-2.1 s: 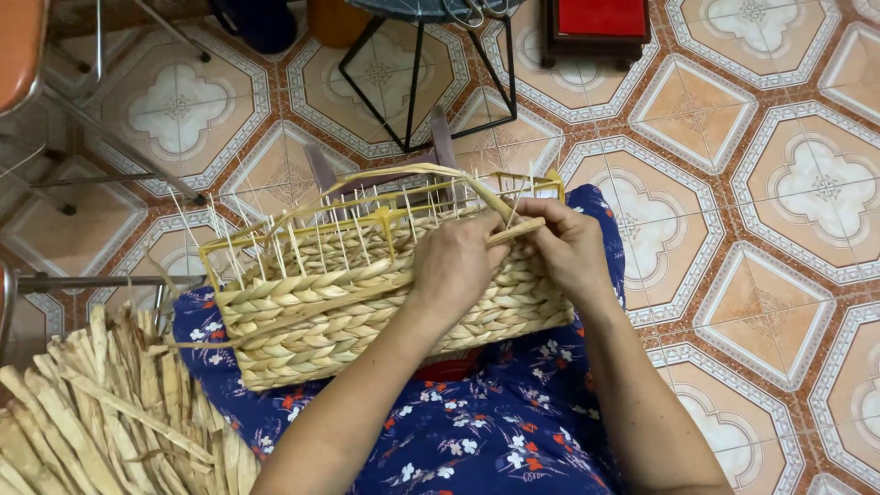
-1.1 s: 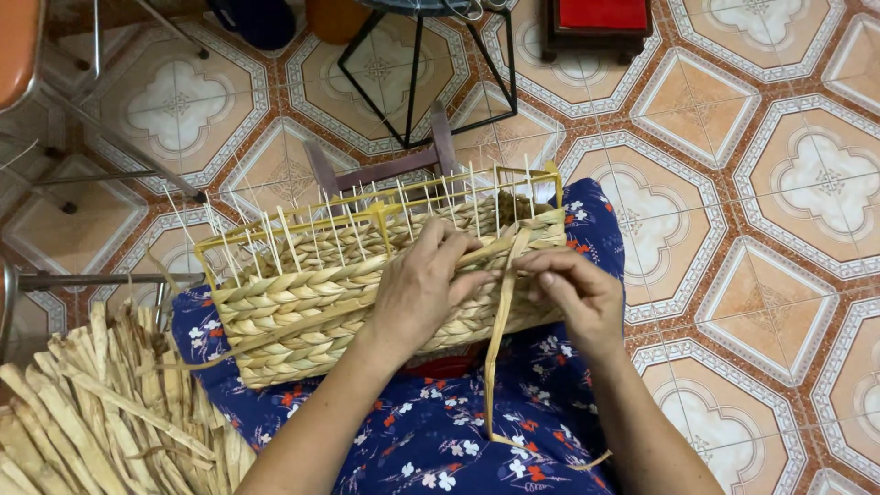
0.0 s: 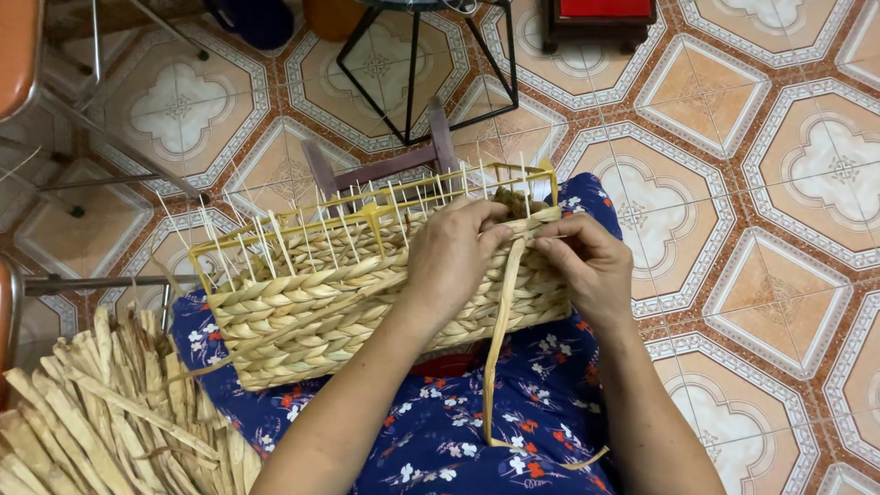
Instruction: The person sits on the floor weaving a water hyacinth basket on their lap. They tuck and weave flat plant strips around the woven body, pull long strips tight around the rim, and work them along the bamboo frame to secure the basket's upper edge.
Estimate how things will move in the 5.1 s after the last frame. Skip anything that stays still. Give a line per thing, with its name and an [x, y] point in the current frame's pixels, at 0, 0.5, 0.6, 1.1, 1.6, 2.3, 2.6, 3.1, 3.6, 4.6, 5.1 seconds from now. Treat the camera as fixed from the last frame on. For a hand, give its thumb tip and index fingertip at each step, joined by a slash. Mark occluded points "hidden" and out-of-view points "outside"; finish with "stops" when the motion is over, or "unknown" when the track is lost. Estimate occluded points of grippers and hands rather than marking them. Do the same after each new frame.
thin water hyacinth strip: [492, 357] [491, 360] [428, 410] [462, 263] [473, 270] [296, 304] [262, 290] [423, 118] [295, 283] [301, 356] [434, 260]
thin water hyacinth strip: [323, 313] [322, 387] [314, 387] [405, 269] [444, 353] [308, 270] [256, 302] [327, 338] [461, 271] [366, 113] [322, 255]
left hand: [510, 237]/[503, 219] [534, 311]/[506, 224] [480, 288]/[491, 229] [431, 195]/[466, 217] [471, 241]/[472, 219] [457, 248]/[455, 222] [447, 233]/[433, 205] [484, 248]/[487, 244] [477, 284]/[442, 199] [468, 242]/[472, 241] [450, 294]/[428, 219]
right hand: [543, 241]/[542, 237] [512, 196]/[522, 197] [509, 199]/[516, 198] [501, 223]/[500, 211] [494, 231]/[484, 218] [515, 201]/[509, 197] [474, 235]/[477, 220] [490, 215]/[483, 208] [481, 212]/[480, 212] [471, 218]/[467, 211] [462, 211]/[458, 205]

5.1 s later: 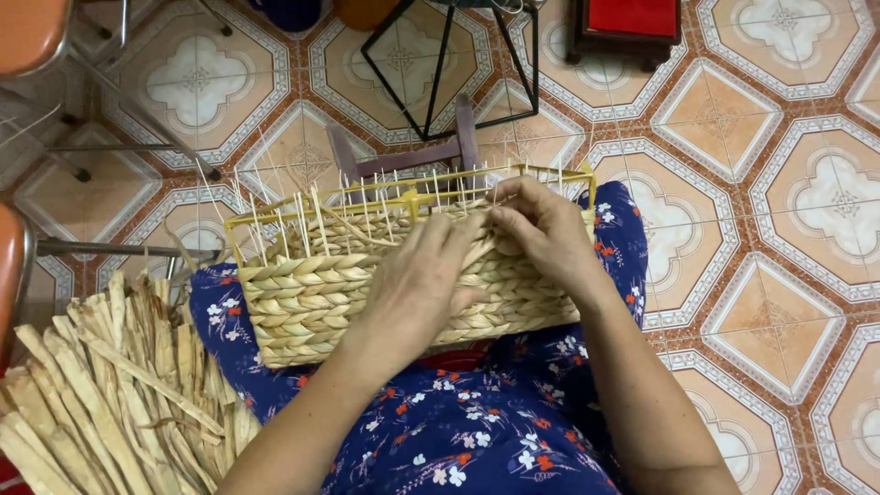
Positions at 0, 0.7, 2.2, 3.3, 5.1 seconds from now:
thin water hyacinth strip: [474, 253] [441, 94] [396, 265] [415, 262] [311, 303]
thin water hyacinth strip: [364, 237] [345, 225] [384, 251] [414, 247] [307, 277]
left hand: [486, 288]/[474, 211] [468, 227]/[456, 213] [343, 298]/[358, 280] [398, 256]/[382, 263] [122, 359]/[143, 310]
right hand: [500, 207]/[496, 201] [490, 223]/[488, 213] [470, 249]/[459, 223] [461, 227]/[462, 223] [534, 274]/[522, 261]

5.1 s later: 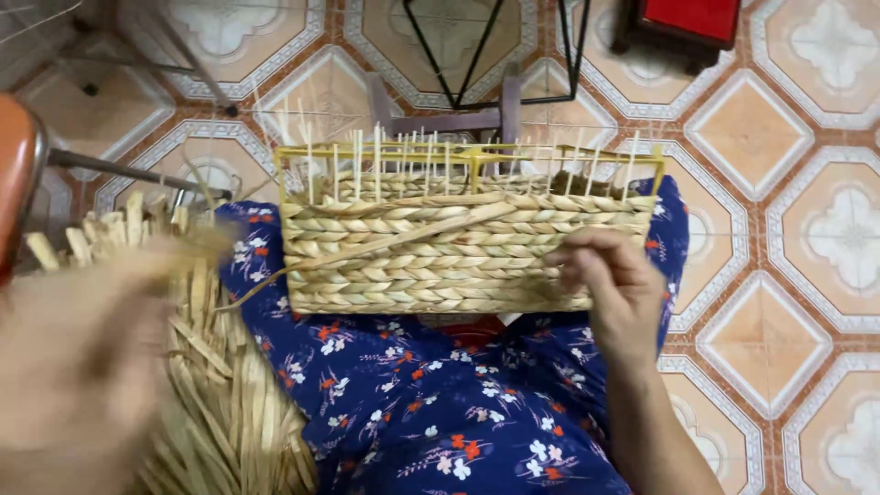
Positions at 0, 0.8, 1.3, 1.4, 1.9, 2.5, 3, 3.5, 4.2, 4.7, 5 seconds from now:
thin water hyacinth strip: [371, 247] [371, 247] [360, 252] [360, 253] [320, 258] [458, 232] hidden hidden [477, 265] stops
thin water hyacinth strip: [364, 210] [364, 210] [364, 210] [364, 210] [357, 207] [349, 203] [420, 100] [517, 108] [553, 170] [560, 161] [551, 168]
long wide water hyacinth strip: [186, 250] [265, 286] [291, 304] [290, 304] [284, 295] [280, 311] [277, 351] [428, 340] stops
left hand: [175, 276]/[202, 227] [433, 187]/[444, 158] [499, 215]/[488, 207] [501, 221]/[493, 213] [498, 234]/[498, 218] [473, 231]/[456, 221] [472, 252]/[462, 210] [469, 203]/[467, 186] [447, 208]/[454, 207] [468, 214]/[455, 223] [454, 218]/[449, 220]
right hand: [580, 254]/[569, 240] [538, 205]/[540, 170] [534, 244]/[545, 238] [532, 248]/[544, 243] [522, 200]/[534, 197] [493, 234]/[489, 191] [497, 206]/[504, 182] [493, 225]/[488, 209] [587, 220]/[572, 201] [526, 225]/[514, 180] [539, 224]/[526, 198]

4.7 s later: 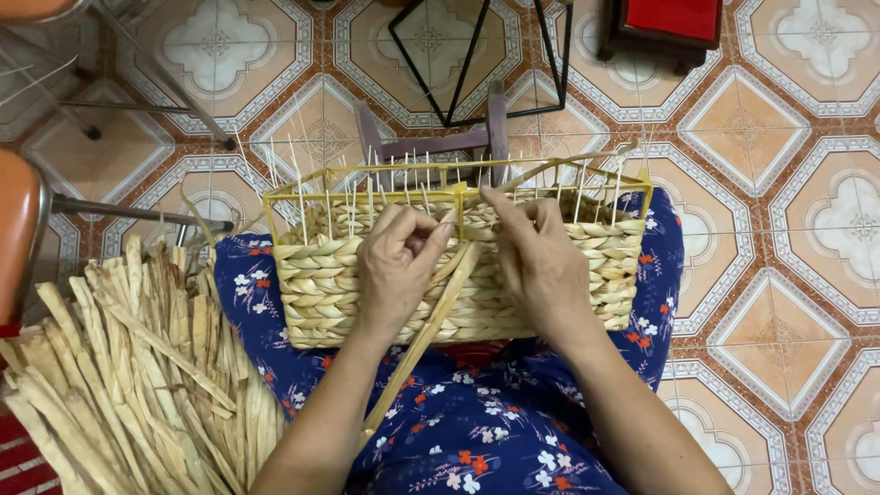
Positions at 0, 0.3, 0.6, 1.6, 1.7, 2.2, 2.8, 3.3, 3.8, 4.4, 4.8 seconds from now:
woven water hyacinth basket: [458, 258] [459, 259] [452, 257] [451, 256] [451, 256] [453, 252] [477, 246] [476, 242] [482, 241] stops
thin water hyacinth strip: [440, 276] [440, 276] [440, 276] [440, 276] [440, 276] [440, 276] [440, 276] [465, 280] [456, 288] [448, 296] [442, 300]
thin water hyacinth strip: [529, 175] [522, 182] [491, 208] [462, 199] [431, 242] [379, 240] [380, 265] [380, 265] [303, 260] hidden hidden
long wide water hyacinth strip: [413, 355] [413, 355] [413, 355] [413, 355] [413, 355] [413, 355] [413, 355] [472, 278] [282, 325] [320, 123] [272, 167]
left hand: [448, 229]/[436, 239] [433, 235]/[428, 237] [418, 219]/[416, 225] [429, 227]/[435, 229] [378, 214]/[387, 218] [300, 241]/[312, 237] [348, 306]/[303, 269] [493, 325]/[465, 252] [425, 266]/[422, 241] [459, 225]/[455, 217] [445, 246]/[435, 222]
right hand: [504, 238]/[488, 194] [517, 236]/[502, 211] [638, 242]/[630, 224] [633, 234]/[633, 212] [635, 237]/[635, 215] [639, 234]/[639, 212] [655, 230]/[655, 206] [644, 220]/[646, 199] [542, 228]/[528, 205] [483, 222]/[487, 210] [467, 237]/[458, 220]

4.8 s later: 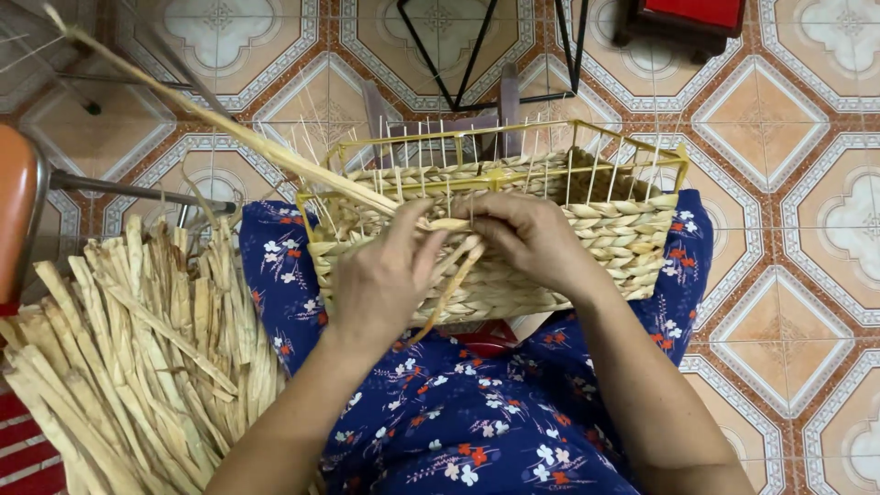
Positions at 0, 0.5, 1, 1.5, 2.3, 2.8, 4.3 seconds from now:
thin water hyacinth strip: [447, 293] [447, 293] [442, 252] [450, 106] [417, 255] hidden [404, 249]
thin water hyacinth strip: hidden hidden hidden [427, 154] [450, 241] hidden [424, 280]
long wide water hyacinth strip: [275, 151] [238, 349] [285, 246] [268, 254] [265, 275] [227, 249] [235, 287]
left hand: [451, 238]/[441, 213] [412, 264]/[395, 257] [427, 269]/[426, 258] [439, 223]/[438, 200] [438, 264]/[419, 201] [399, 229]/[396, 197] [384, 239]/[362, 229]
right hand: [473, 229]/[465, 212] [472, 211]/[473, 205] [492, 215]/[484, 192] [468, 211]/[473, 200] [461, 201]/[461, 196] [433, 235]/[430, 208] [442, 204]/[442, 205]

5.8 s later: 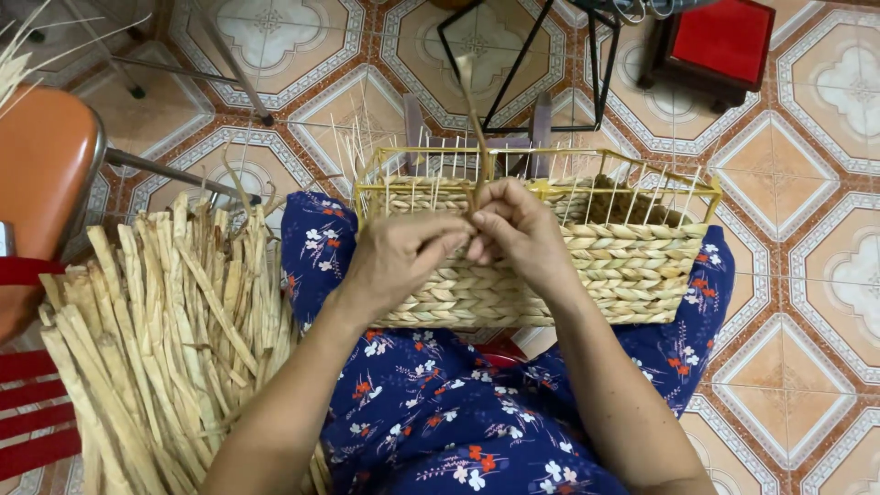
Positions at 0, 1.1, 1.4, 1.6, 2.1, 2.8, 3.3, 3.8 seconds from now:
woven water hyacinth basket: [532, 243] [539, 241] [537, 241] [550, 239] [540, 240] [541, 237] stops
thin water hyacinth strip: [476, 124] [347, 246] [407, 234] [384, 242] [292, 251] stops
long wide water hyacinth strip: hidden [440, 255] [419, 268] [419, 268] [419, 268] [457, 245] hidden hidden
pale water hyacinth strip: hidden hidden hidden hidden [192, 286] [315, 293] [320, 278] [315, 275]
left hand: [461, 231]/[463, 227] [425, 242]/[409, 243] [412, 232]/[394, 232] [416, 234]/[399, 229] [227, 270]/[206, 270] [441, 257]/[456, 228] [455, 242]/[453, 211] [454, 248]/[444, 222]
right hand: [477, 211]/[476, 207] [461, 206]/[457, 214] [461, 214]/[454, 204] [470, 209]/[471, 209] [530, 227]/[522, 220] [480, 224]/[485, 199] [491, 251]/[499, 245] [471, 201]/[480, 198]

